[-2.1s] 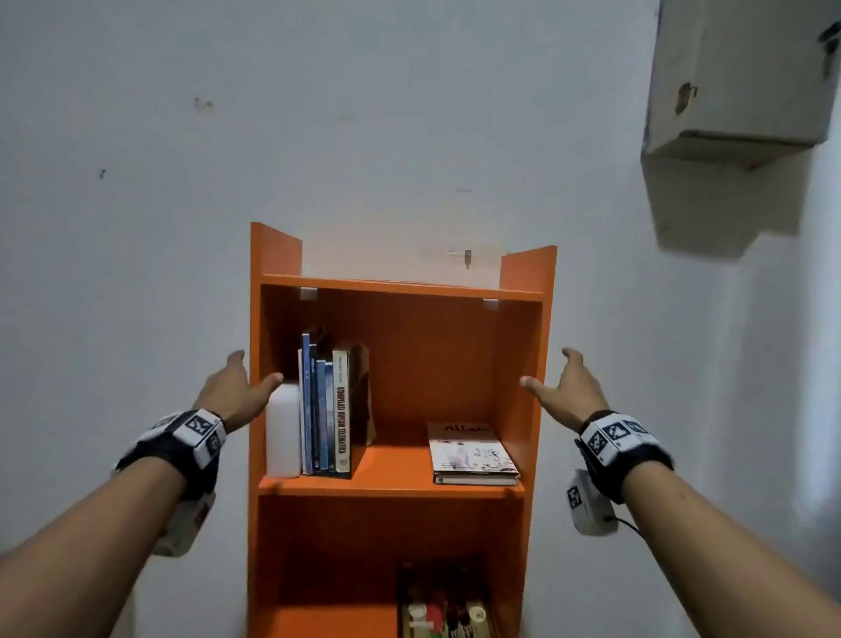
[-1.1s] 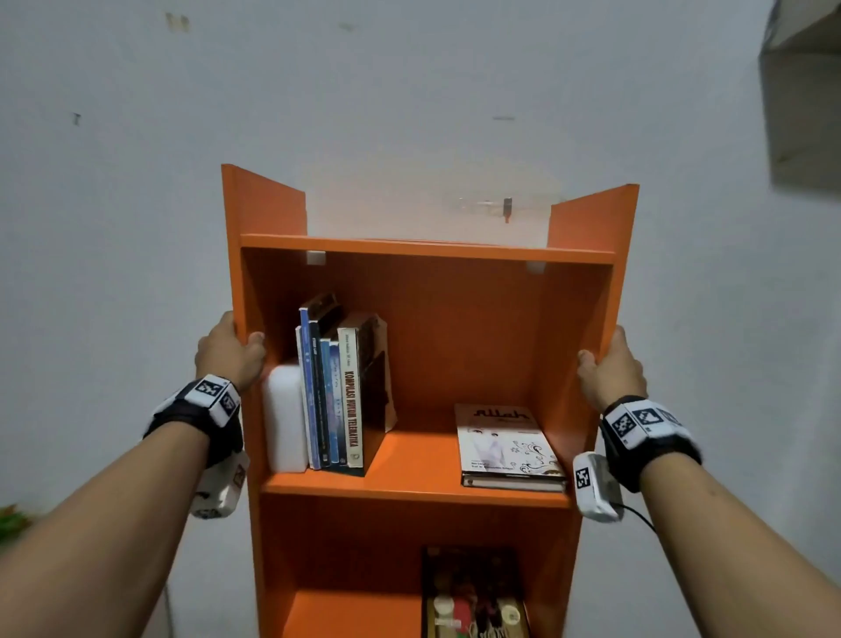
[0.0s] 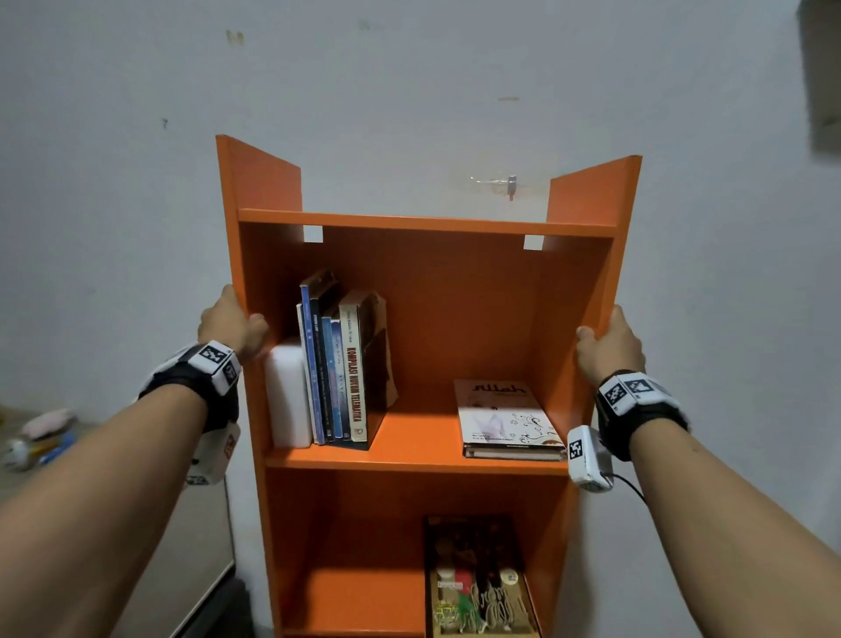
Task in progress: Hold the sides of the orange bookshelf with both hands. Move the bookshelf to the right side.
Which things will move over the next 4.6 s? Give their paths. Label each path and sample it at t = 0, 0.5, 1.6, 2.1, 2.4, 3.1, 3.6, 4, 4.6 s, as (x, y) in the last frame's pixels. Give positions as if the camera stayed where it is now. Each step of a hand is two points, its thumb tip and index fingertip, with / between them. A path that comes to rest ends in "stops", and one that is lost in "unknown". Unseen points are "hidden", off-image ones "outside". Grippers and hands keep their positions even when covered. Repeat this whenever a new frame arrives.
orange bookshelf: (423, 424) (418, 445) (427, 476) (451, 524) (444, 523) (415, 627) outside outside outside
left hand: (255, 318)/(239, 305) (260, 317)/(245, 305) (255, 331)/(242, 321) (212, 372)/(195, 353) (210, 374)/(188, 351) (194, 383)/(182, 359) (191, 390)/(177, 365) (127, 436)/(110, 404) outside
right hand: (587, 329)/(604, 315) (625, 358)/(650, 343) (676, 389)/(719, 353) (720, 402)/(742, 369) (713, 404)/(738, 376) outside outside outside outside

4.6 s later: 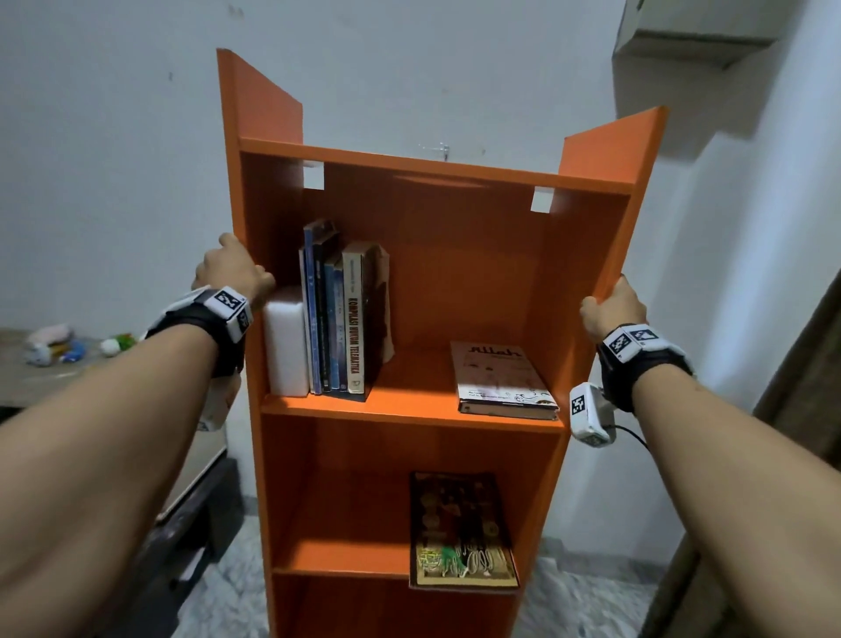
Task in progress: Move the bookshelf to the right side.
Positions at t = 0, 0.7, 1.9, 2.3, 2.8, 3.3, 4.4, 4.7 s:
orange bookshelf: (420, 380) (401, 401) (431, 447) (461, 481) (448, 492) (416, 599) outside outside
left hand: (257, 272)/(230, 256) (246, 273)/(220, 253) (234, 299)/(210, 278) (222, 327)/(187, 296) (207, 325)/(167, 292) (200, 338)/(164, 294) (184, 406)/(141, 352) (161, 492)/(96, 418)
right hand: (592, 302)/(602, 290) (626, 332)/(640, 324) (701, 366)/(722, 342) (737, 381)/(748, 359) (747, 393)/(754, 383) outside outside outside

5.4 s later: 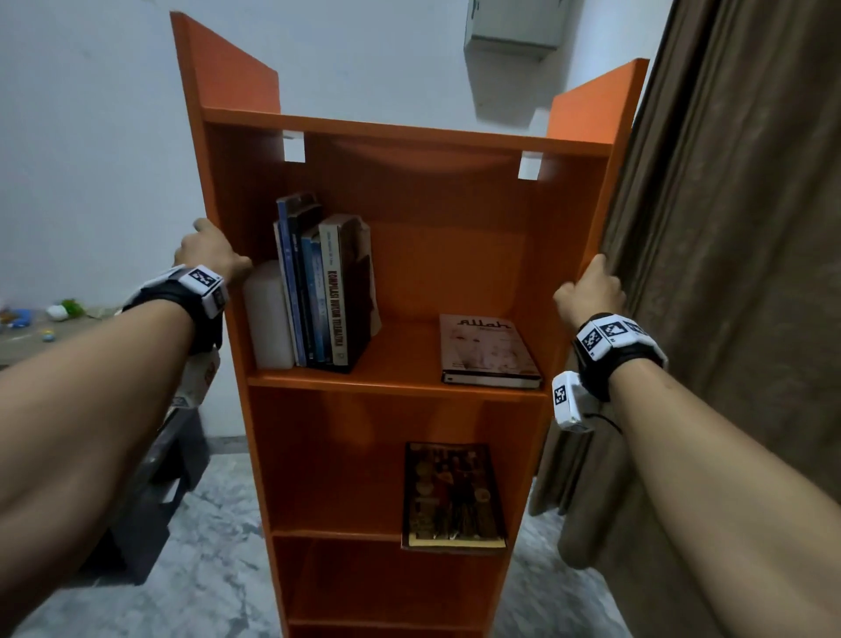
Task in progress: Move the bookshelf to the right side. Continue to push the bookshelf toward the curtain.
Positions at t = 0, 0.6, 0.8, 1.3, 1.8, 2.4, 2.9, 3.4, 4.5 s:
orange bookshelf: (405, 351) (376, 378) (377, 378) (432, 374) (455, 390) (478, 422) (486, 406) (510, 400) (539, 410)
left hand: (241, 265)/(205, 240) (229, 265)/(203, 235) (228, 264)/(209, 237) (271, 271)/(249, 245) (282, 292)/(252, 261) (318, 278)/(285, 249) (349, 271)/(330, 244) (359, 273)/(347, 253) (374, 280)/(360, 266)
right hand: (575, 288)/(595, 270) (599, 328)/(628, 313) (596, 323)/(639, 302) (632, 299)/(673, 283) (664, 314)/(699, 300) (766, 367)/(803, 373) (796, 379)/(837, 372) (814, 356)/outside outside

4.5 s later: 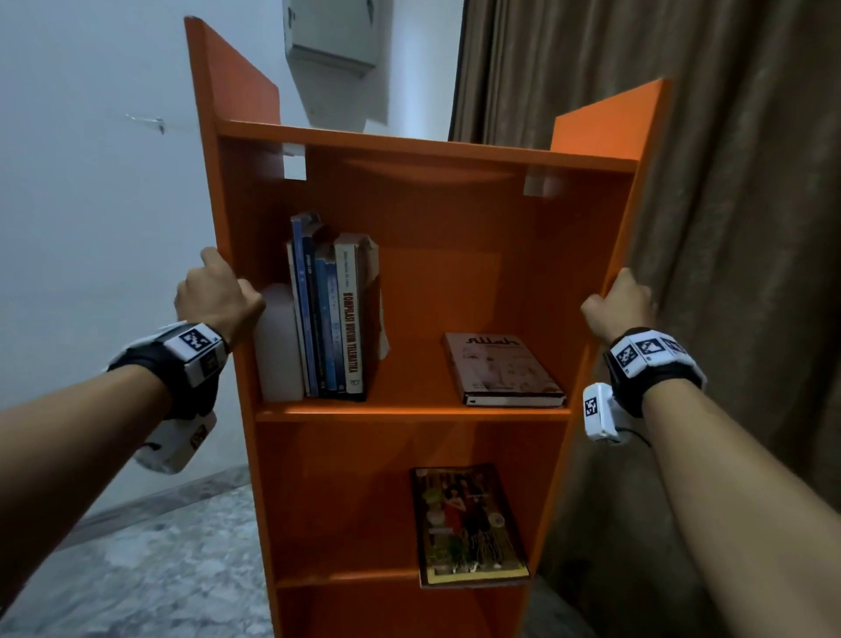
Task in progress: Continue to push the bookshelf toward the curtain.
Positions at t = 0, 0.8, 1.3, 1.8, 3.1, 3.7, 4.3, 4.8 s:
orange bookshelf: (415, 375) (403, 365) (408, 355) (456, 358) (476, 351) (485, 344) (535, 346) (541, 348)
left hand: (237, 284)/(218, 272) (302, 268)/(281, 257) (296, 259)/(284, 250) (329, 270)/(318, 255) (391, 255)/(378, 243) (413, 250)/(403, 245) (437, 259)/(427, 252) (439, 261)/(426, 252)
right hand: (597, 298)/(612, 291) (601, 317)/(632, 313) (617, 311)/(661, 297) (649, 306)/(693, 283) (662, 320)/(695, 321) (682, 323)/(725, 320) (748, 315)/(787, 310) (748, 314)/(779, 318)

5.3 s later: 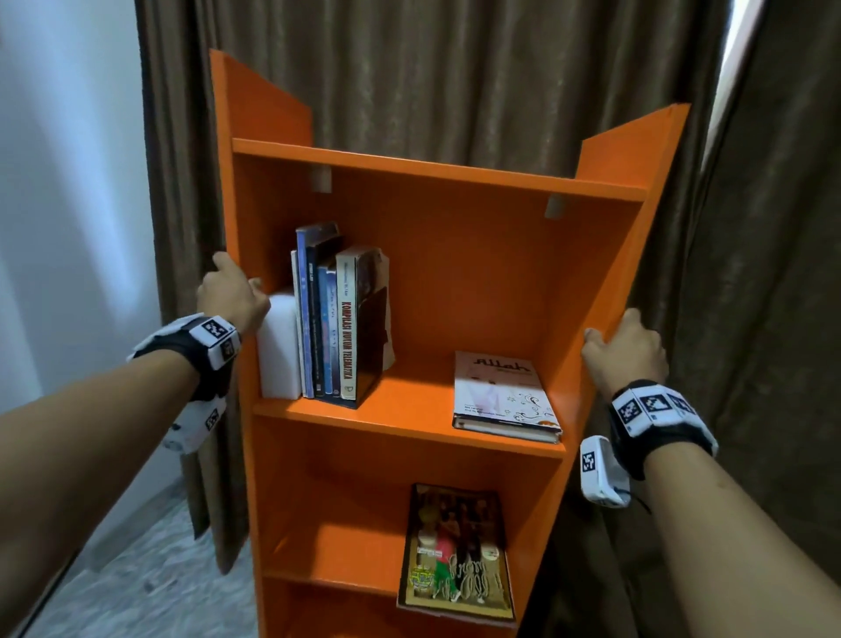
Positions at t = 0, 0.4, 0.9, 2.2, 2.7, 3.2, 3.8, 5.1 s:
orange bookshelf: (417, 392) (413, 378) (431, 367) (443, 353) (433, 350) (460, 341) (465, 343) (487, 333)
left hand: (255, 283)/(228, 272) (281, 274)/(260, 264) (305, 278)/(287, 273) (325, 266)/(308, 257) (330, 264)/(318, 257) (357, 267)/(344, 262) (358, 269)/(345, 265) (397, 263)/(386, 259)
right hand: (593, 329)/(617, 331) (598, 332)/(625, 331) (602, 317)/(629, 309) (593, 313)/(614, 314) (590, 313)/(610, 315) (604, 300)/(623, 299) (606, 302)/(620, 307) (627, 300)/(633, 302)

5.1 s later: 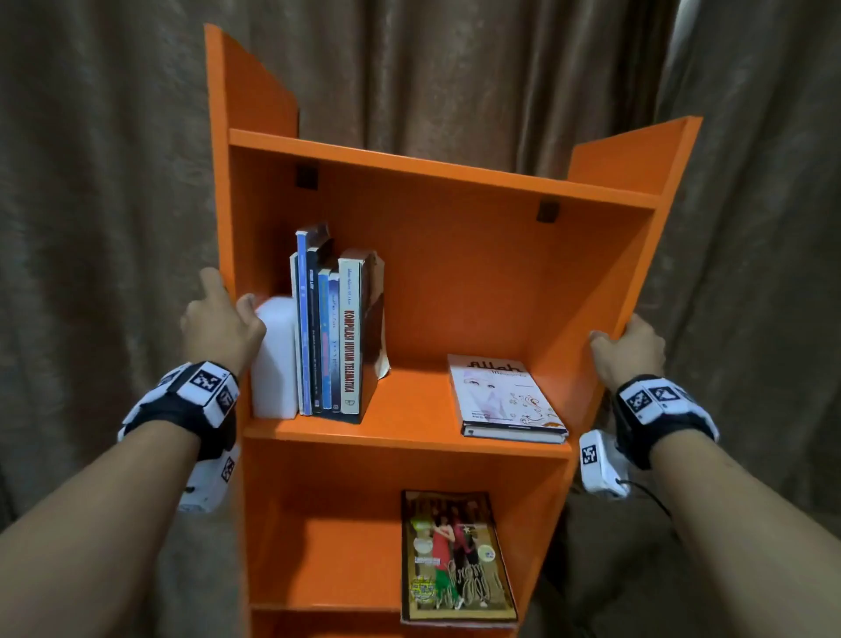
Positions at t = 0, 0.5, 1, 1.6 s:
orange bookshelf: (415, 403) (426, 395) (421, 385) (426, 374)
left hand: (247, 298)/(225, 291) (257, 297)/(234, 289) (262, 288)/(238, 278) (272, 288)/(254, 282)
right hand: (599, 332)/(604, 333) (597, 328)/(600, 333) (591, 325)/(595, 329) (582, 318)/(589, 317)

